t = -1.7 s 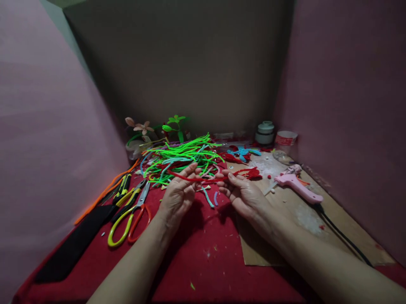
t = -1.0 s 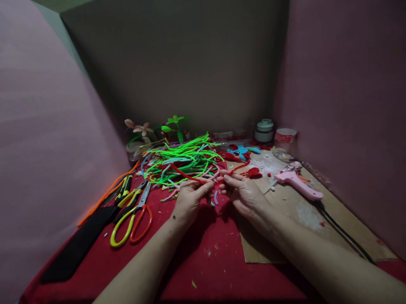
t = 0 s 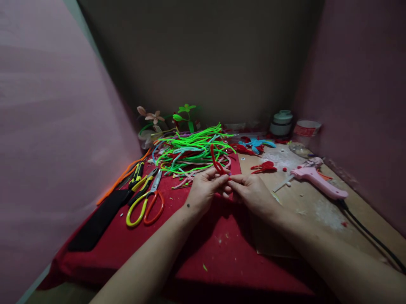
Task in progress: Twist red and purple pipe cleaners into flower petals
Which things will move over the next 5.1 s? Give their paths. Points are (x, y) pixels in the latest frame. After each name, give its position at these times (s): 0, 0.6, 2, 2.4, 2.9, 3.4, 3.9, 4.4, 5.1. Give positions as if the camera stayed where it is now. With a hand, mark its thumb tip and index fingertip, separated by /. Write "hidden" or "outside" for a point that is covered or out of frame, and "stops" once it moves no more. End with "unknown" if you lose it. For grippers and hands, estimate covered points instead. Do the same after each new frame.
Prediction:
red pipe cleaner petal: (221, 171) (221, 176) (219, 178) (223, 178) (224, 180) (222, 180) (227, 177) (224, 178) (222, 179)
left hand: (229, 176)/(231, 173) (225, 175)/(224, 173) (227, 182)/(225, 184) (229, 183)/(226, 186) (227, 182)/(230, 183) (223, 174)/(221, 177) (229, 178)/(226, 181) (228, 177)/(226, 179) (230, 181)/(227, 185)
right hand: (226, 181)/(225, 193) (228, 183)/(225, 185) (224, 191)/(222, 195) (224, 190)/(227, 194) (224, 188)/(227, 192) (226, 183)/(225, 185) (230, 178)/(233, 180) (228, 181)/(228, 184) (228, 190)/(226, 202)

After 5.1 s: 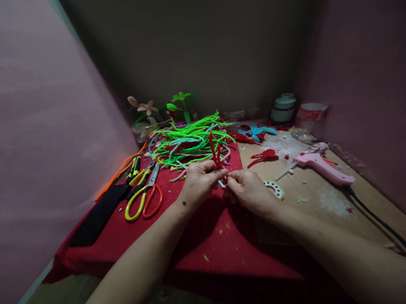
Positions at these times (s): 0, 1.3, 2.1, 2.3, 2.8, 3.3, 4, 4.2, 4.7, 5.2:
red pipe cleaner petal: (221, 169) (220, 174) (221, 172) (220, 171) (219, 170) (220, 178) (234, 162) (234, 161) (232, 160) (223, 170)
left hand: (229, 171)/(226, 175) (225, 168)/(221, 175) (225, 169)/(223, 172) (224, 167)/(221, 172) (224, 168)/(219, 173) (224, 170)/(221, 174) (236, 178)/(228, 176) (237, 179)/(229, 173) (236, 184)/(233, 171) (223, 171)/(224, 168)
right hand: (227, 180)/(225, 192) (222, 178)/(224, 183) (224, 181)/(224, 180) (224, 180)/(224, 182) (224, 182)/(226, 179) (222, 182)/(221, 187) (229, 166)/(231, 167) (230, 166)/(233, 167) (228, 168)/(226, 170) (223, 177)/(226, 184)

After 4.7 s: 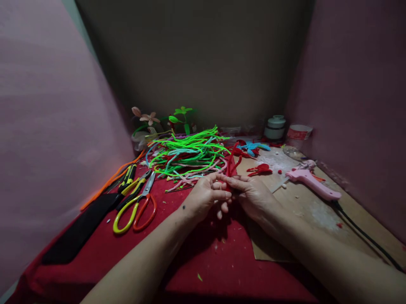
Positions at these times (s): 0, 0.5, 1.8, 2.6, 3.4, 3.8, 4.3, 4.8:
red pipe cleaner petal: (230, 171) (222, 181) (219, 186) (223, 186) (221, 186) (222, 190) (222, 193) (222, 196)
left hand: (233, 196)/(230, 183) (221, 182)/(222, 179) (220, 185)/(214, 194) (224, 188)/(221, 192) (216, 189)/(214, 198) (216, 188)/(214, 196) (213, 189)/(213, 198) (215, 193)/(212, 202)
right hand: (226, 179)/(224, 181) (221, 188)/(224, 195) (224, 189)/(223, 196) (225, 190)/(222, 198) (225, 191)/(222, 197) (222, 191)/(219, 194) (225, 194)/(223, 198) (223, 197)/(221, 202)

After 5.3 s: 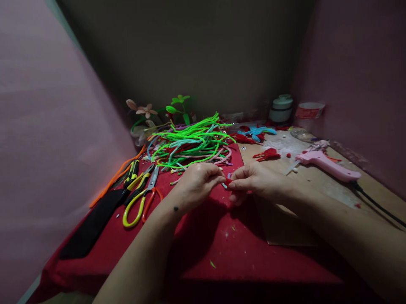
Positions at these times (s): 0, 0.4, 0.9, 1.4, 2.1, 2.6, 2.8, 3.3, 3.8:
red pipe cleaner petal: (228, 182) (228, 176) (229, 170) (229, 172) (229, 175) (227, 177) (227, 182) (238, 163) (235, 163)
left hand: (225, 180)/(225, 185) (226, 176)/(226, 178) (228, 165)/(227, 168) (227, 166)/(228, 167) (229, 168)/(230, 172) (226, 169)/(228, 176) (227, 169)/(226, 177) (229, 174)/(238, 166) (229, 176)/(240, 174)
right hand: (227, 187)/(231, 194) (228, 181)/(228, 188) (226, 177)/(226, 184) (227, 182)/(230, 184) (226, 182)/(230, 187) (226, 187)/(228, 194) (226, 183)/(229, 189) (237, 166)/(236, 164) (235, 173)/(241, 175)

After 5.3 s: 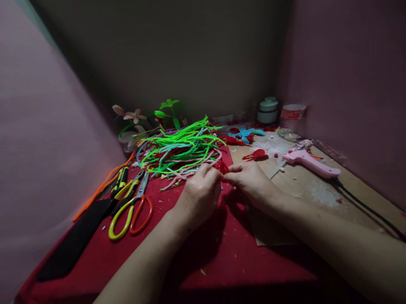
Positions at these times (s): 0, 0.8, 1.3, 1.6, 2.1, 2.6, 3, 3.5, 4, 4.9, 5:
left hand: (218, 179)/(222, 183) (218, 178)/(216, 166) (227, 183)/(215, 166) (229, 185)/(222, 170) (228, 179)/(225, 171) (225, 173)/(220, 177) (217, 171)/(217, 176) (222, 175)/(219, 176) (224, 177)/(222, 177) (226, 181)/(222, 181) (226, 180)/(221, 182)
right hand: (224, 179)/(226, 183) (220, 180)/(226, 184) (226, 173)/(230, 172) (227, 173)/(228, 171) (225, 175)/(225, 180) (224, 174)/(228, 179) (219, 172)/(225, 175) (221, 166)/(226, 171) (222, 169)/(229, 175) (225, 162)/(228, 169) (225, 162)/(229, 170)

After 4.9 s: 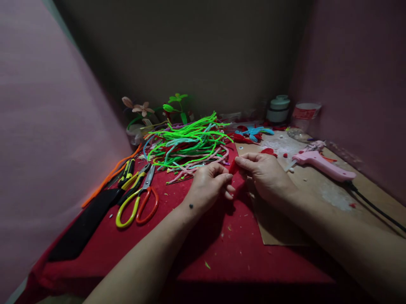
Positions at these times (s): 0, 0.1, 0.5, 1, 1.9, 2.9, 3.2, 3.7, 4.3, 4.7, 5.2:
red pipe cleaner petal: (233, 166) (234, 166) (233, 165) (235, 167) (233, 164) (233, 165) (233, 166) (233, 165) (232, 170) (234, 157) (232, 157)
left hand: (234, 177)/(230, 177) (234, 176)/(229, 177) (237, 175)/(227, 175) (237, 174)/(234, 176) (232, 173)/(230, 178) (234, 170)/(230, 175) (231, 174)/(229, 176) (237, 174)/(230, 176) (240, 179)/(233, 184) (232, 171)/(231, 175) (231, 168)/(227, 171)
right hand: (235, 158)/(236, 165) (234, 157)/(238, 166) (234, 158)/(236, 164) (233, 161)/(237, 165) (237, 153)/(236, 164) (236, 156)/(239, 165) (236, 157)/(239, 166) (234, 156)/(236, 167) (230, 162)/(233, 174) (229, 164)/(229, 170) (231, 166)/(229, 167)

